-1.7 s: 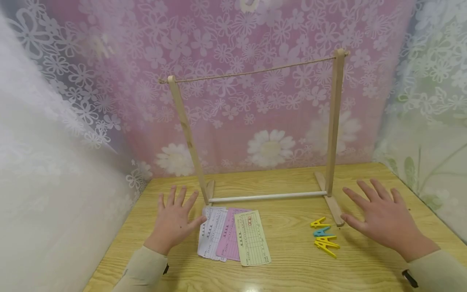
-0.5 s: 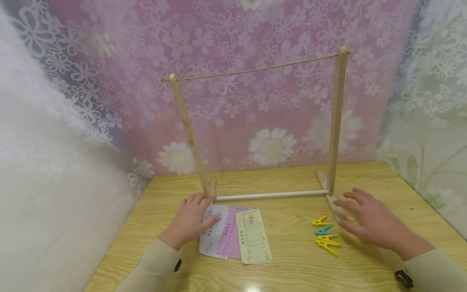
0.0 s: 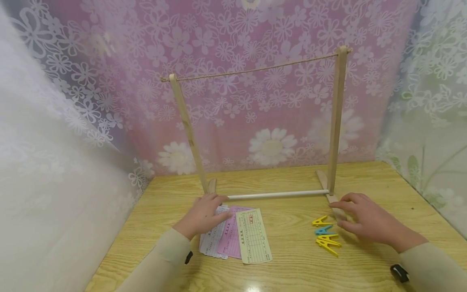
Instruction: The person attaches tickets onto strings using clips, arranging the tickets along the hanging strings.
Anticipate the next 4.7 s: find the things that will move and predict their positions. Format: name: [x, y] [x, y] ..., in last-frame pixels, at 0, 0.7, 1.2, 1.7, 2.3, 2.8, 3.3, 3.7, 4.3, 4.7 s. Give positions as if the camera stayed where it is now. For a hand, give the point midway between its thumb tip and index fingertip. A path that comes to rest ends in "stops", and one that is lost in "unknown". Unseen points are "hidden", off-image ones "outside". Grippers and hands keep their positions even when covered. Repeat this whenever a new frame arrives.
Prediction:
yellow paper ticket: [254, 236] [255, 236] [254, 235] [254, 234] [254, 237] [253, 238] [255, 238] [259, 233] [268, 215] [270, 202]
yellow clothespin: [321, 221] [321, 221] [321, 221] [321, 221] [320, 222] [323, 221] [323, 214] [326, 208] [330, 189] [330, 174]
left hand: [236, 206] [246, 217] [247, 219] [246, 222] [254, 214] [252, 220] [249, 214] [251, 208] [255, 198] [257, 186]
right hand: [337, 214] [332, 216] [331, 218] [331, 220] [329, 220] [331, 219] [333, 214] [335, 206] [336, 187] [338, 174]

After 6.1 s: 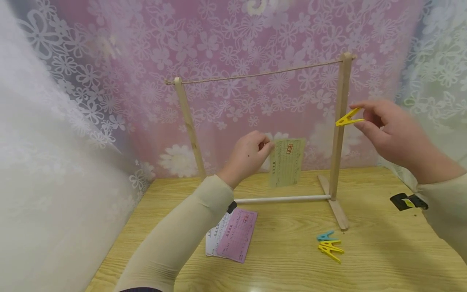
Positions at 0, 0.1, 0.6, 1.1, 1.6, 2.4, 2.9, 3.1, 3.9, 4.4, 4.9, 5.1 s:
yellow paper ticket: [287, 162] [288, 160] [294, 147] [301, 132] [311, 115] [318, 105] [319, 101] [316, 97] [319, 100] stops
yellow clothespin: [348, 119] [349, 116] [345, 94] [342, 64] [335, 55] [328, 64] stops
left hand: [274, 149] [276, 146] [281, 132] [290, 114] [301, 97] [308, 86] [311, 84] [310, 84] [297, 102] [286, 120] [269, 138] [263, 147]
right hand: [356, 115] [357, 112] [353, 90] [353, 62] [347, 47] [337, 54] [336, 54] [337, 51] [349, 73] [345, 98] [340, 128] [338, 140]

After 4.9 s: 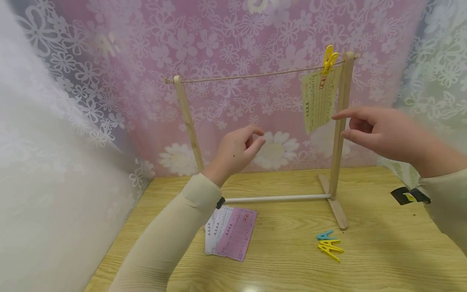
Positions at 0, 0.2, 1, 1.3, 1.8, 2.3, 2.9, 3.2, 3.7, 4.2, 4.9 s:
left hand: [269, 138] [263, 147] [246, 179] [243, 188] [243, 200] [245, 208] [246, 213] [245, 216] [242, 219] [241, 213] [241, 209]
right hand: [341, 128] [339, 140] [341, 179] [340, 191] [338, 210] [338, 220] [335, 228] stops

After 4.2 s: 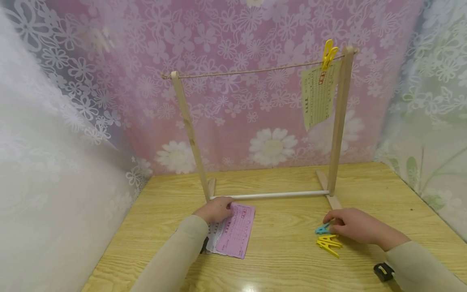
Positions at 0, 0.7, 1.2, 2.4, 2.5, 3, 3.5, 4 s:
pink paper ticket: [236, 230] [238, 227] [238, 224] [246, 207] [247, 205] [248, 196] [250, 190] [251, 181]
blue clothespin: [323, 230] [326, 230] [325, 222] [326, 199] [325, 197] [324, 185] [323, 170] [322, 150]
left hand: [239, 210] [240, 206] [240, 202] [240, 191] [240, 190] [241, 182] [241, 174] [245, 165]
right hand: [329, 226] [333, 226] [334, 219] [331, 195] [332, 193] [331, 182] [332, 165] [330, 147]

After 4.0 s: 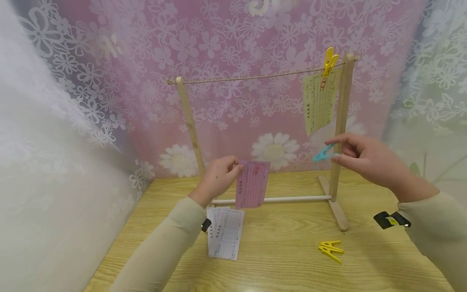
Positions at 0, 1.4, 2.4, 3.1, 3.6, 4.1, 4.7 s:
pink paper ticket: [252, 184] [268, 142] [276, 120] [279, 113] [282, 115] [285, 110] [285, 110]
blue clothespin: [323, 154] [304, 85] [290, 66] [285, 77] [286, 77] [286, 73] [286, 73]
left hand: [247, 169] [260, 125] [268, 102] [270, 96] [273, 97] [267, 103] [263, 121]
right hand: [332, 151] [314, 82] [298, 57] [291, 69] [292, 69] [295, 62] [305, 92]

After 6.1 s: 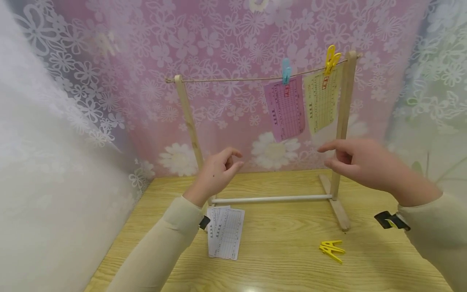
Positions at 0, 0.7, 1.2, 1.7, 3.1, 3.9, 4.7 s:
yellow clothespin: [332, 245] [332, 245] [332, 245] [332, 245] [332, 245] [331, 244] [332, 234]
left hand: [248, 161] [243, 179] [236, 193] [230, 205] [230, 217] [230, 213] [228, 207]
right hand: [324, 160] [327, 184] [330, 199] [332, 214] [342, 246] [340, 243] [342, 232]

